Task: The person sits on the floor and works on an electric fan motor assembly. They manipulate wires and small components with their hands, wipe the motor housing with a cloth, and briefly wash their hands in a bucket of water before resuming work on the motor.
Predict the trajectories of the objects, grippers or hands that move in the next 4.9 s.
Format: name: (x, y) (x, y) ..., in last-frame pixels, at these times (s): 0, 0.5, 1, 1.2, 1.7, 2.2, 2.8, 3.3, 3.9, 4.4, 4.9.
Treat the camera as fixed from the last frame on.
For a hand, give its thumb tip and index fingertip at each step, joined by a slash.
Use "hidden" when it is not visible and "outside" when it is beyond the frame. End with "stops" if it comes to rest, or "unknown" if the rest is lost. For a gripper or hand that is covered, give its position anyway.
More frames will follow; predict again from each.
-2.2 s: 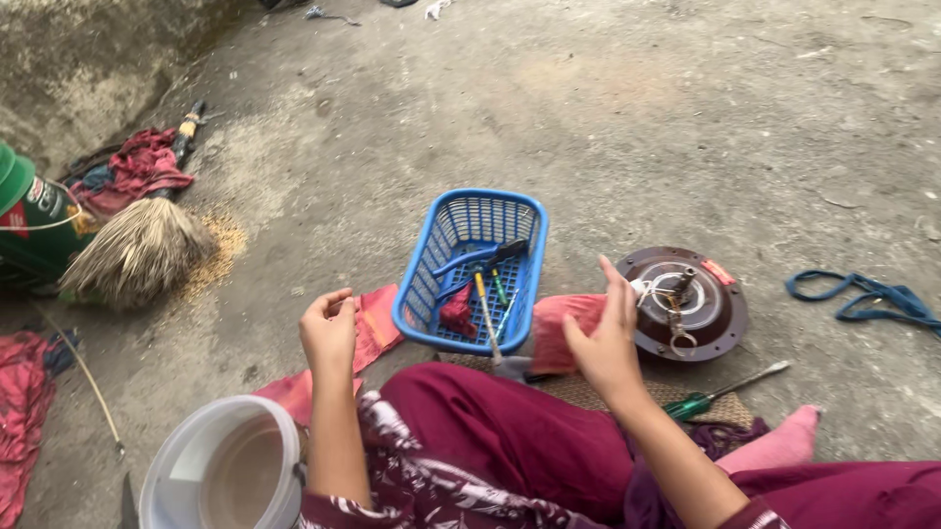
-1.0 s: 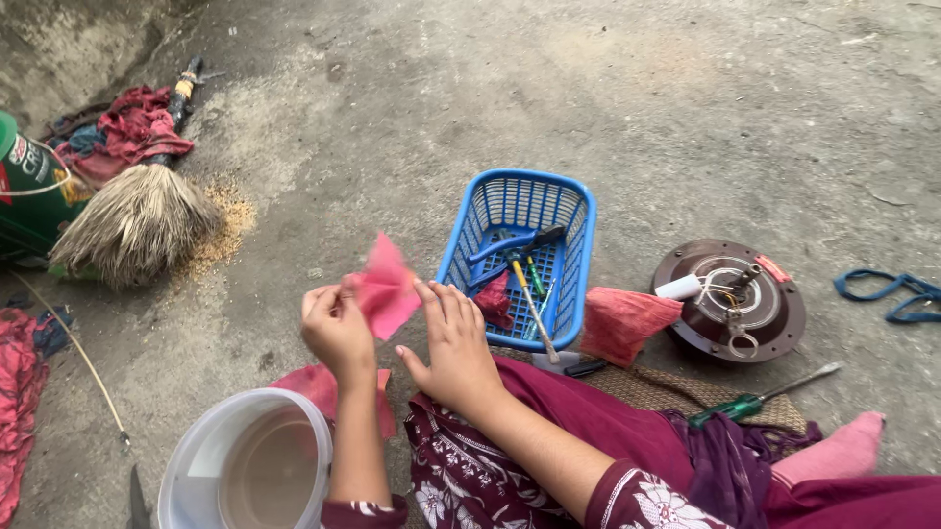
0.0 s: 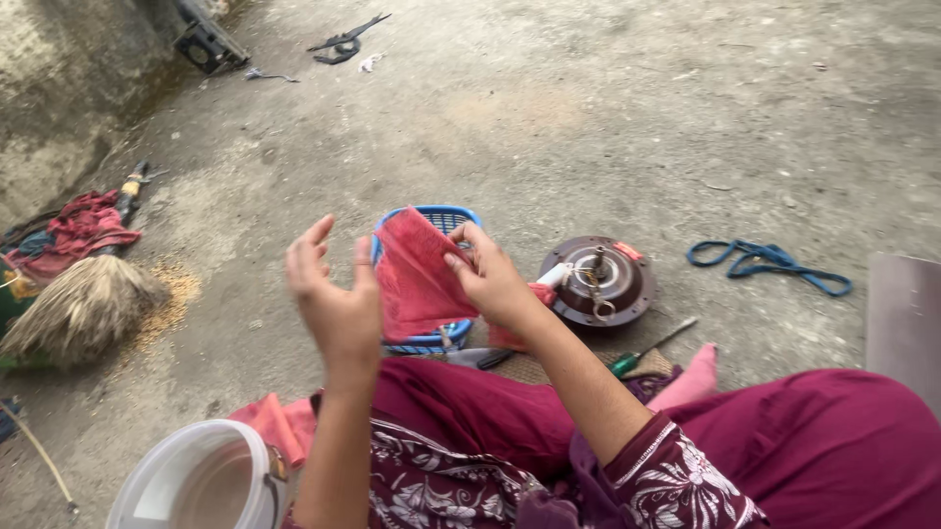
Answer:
small pink cloth: (418, 273) (562, 265) (657, 310) (657, 295) (632, 292) (638, 269) (620, 302) (618, 308) (640, 268) (640, 280) (608, 302)
left hand: (365, 247)/(331, 228) (560, 271)/(564, 242) (627, 232)/(609, 205) (616, 238)/(612, 212) (614, 239)/(605, 217) stops
right hand: (446, 259)/(445, 247) (586, 272)/(602, 236) (632, 294)/(644, 272) (621, 275)/(631, 257) (634, 298)/(645, 280) (648, 277)/(645, 268) (635, 311)/(631, 303) (627, 321)/(620, 314) (654, 274)/(647, 269) (654, 290)/(649, 284) (621, 305)/(616, 298)

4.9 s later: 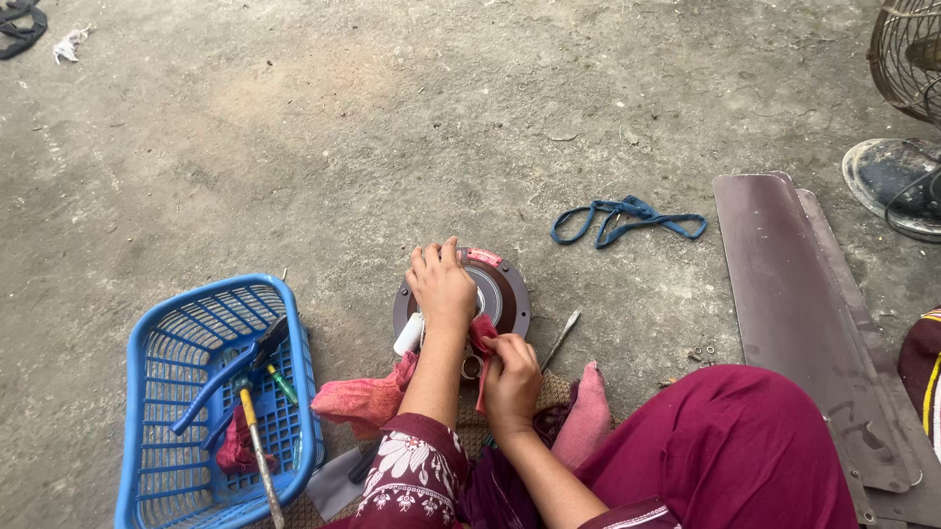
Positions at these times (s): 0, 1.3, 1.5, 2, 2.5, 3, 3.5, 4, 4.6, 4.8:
small pink cloth: (482, 345) (480, 269) (496, 270) (510, 320) (493, 342) (565, 350) (469, 297) (483, 253) (447, 262) (499, 263)
left hand: (459, 255)/(451, 238) (465, 257)/(455, 242) (462, 260)/(456, 242) (459, 259)/(454, 243) (461, 253)/(456, 245) (483, 269)/(482, 248) (480, 285)/(482, 275) (473, 252)/(490, 249) (459, 260)/(453, 257) (482, 261)/(498, 258)
right hand: (497, 353)/(488, 345) (499, 277)/(487, 274) (515, 277)/(507, 278) (527, 315)/(521, 321) (509, 354)/(501, 351) (553, 324)/(535, 297) (500, 314)/(479, 298) (500, 322)/(508, 290) (504, 314)/(544, 273) (507, 318)/(540, 271)

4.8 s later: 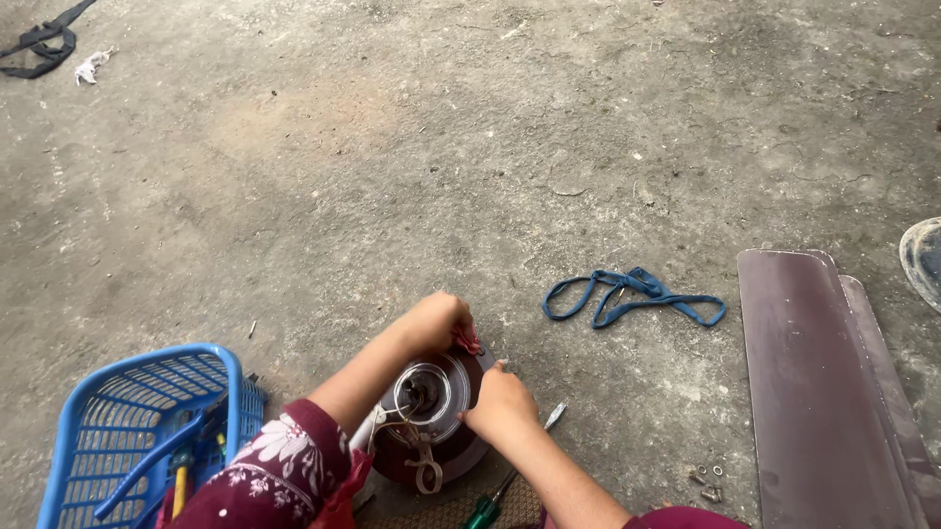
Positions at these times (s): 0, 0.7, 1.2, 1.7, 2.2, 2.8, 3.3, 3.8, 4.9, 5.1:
small pink cloth: (466, 339) (424, 328) (351, 408) (362, 433) (377, 459) (370, 404) (392, 412) (411, 442) (426, 444) (420, 443)
white capacitor with wires: (366, 429) (366, 429) (366, 429) (366, 429) (397, 452) (420, 471) (446, 493) (452, 488) (468, 490) (467, 486)
left hand: (448, 335)/(466, 334) (412, 333)/(422, 327) (348, 409)/(356, 402) (364, 443)/(367, 431) (380, 465)/(385, 451) (363, 413)/(371, 402) (395, 411)/(401, 404) (413, 467)/(421, 447) (434, 468)/(437, 453) (440, 472)/(457, 452)
right hand: (460, 417)/(508, 359) (466, 421)/(495, 378) (474, 417)/(491, 372) (475, 417)/(494, 370) (477, 409)/(494, 339) (435, 502)/(454, 489) (415, 435)/(405, 396) (423, 416)/(412, 396) (425, 424)/(406, 396) (429, 420)/(409, 389)

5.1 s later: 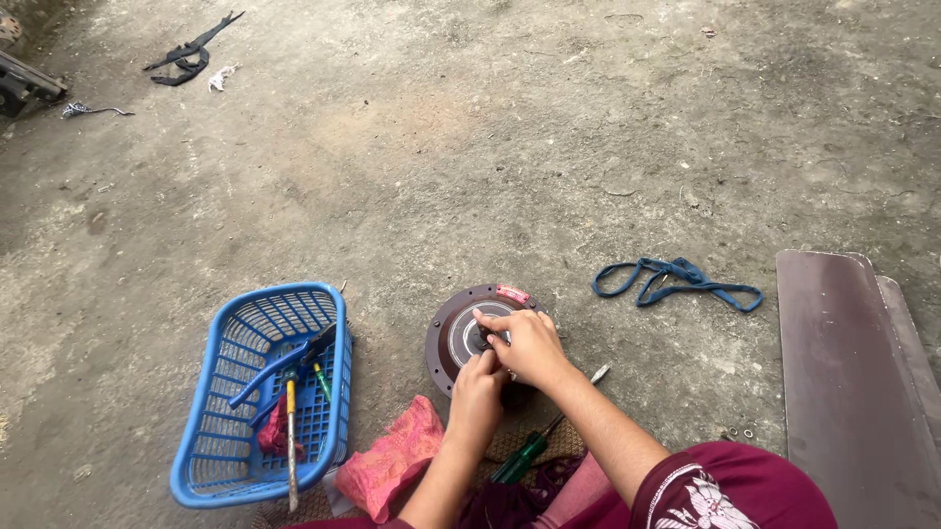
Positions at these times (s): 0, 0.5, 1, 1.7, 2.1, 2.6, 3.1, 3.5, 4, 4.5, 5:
small pink cloth: (481, 361) (469, 360) (458, 318) (494, 320) (467, 352) (508, 343) (458, 351) (479, 356) (491, 302) (462, 301) (455, 385)
white capacitor with wires: (520, 387) (518, 382) (517, 381) (517, 381) (517, 381) (548, 339) (510, 390) (516, 389) stops
left hand: (497, 383)/(511, 369) (470, 375)/(476, 355) (454, 323)/(468, 309) (496, 327)/(493, 319) (463, 359)/(468, 346) (527, 375)/(521, 339) (449, 368)/(463, 344) (477, 375)/(482, 342) (487, 310)/(498, 303) (458, 304)/(454, 304) (455, 400)/(446, 381)
right hand: (491, 340)/(477, 316) (491, 337)/(475, 314) (547, 321)/(545, 298) (541, 358)/(532, 344) (542, 371)/(529, 353) (552, 331)/(536, 317) (528, 371)/(510, 334) (526, 377)/(508, 345) (524, 345)/(517, 331) (527, 343)/(528, 323) (524, 340)/(521, 322)

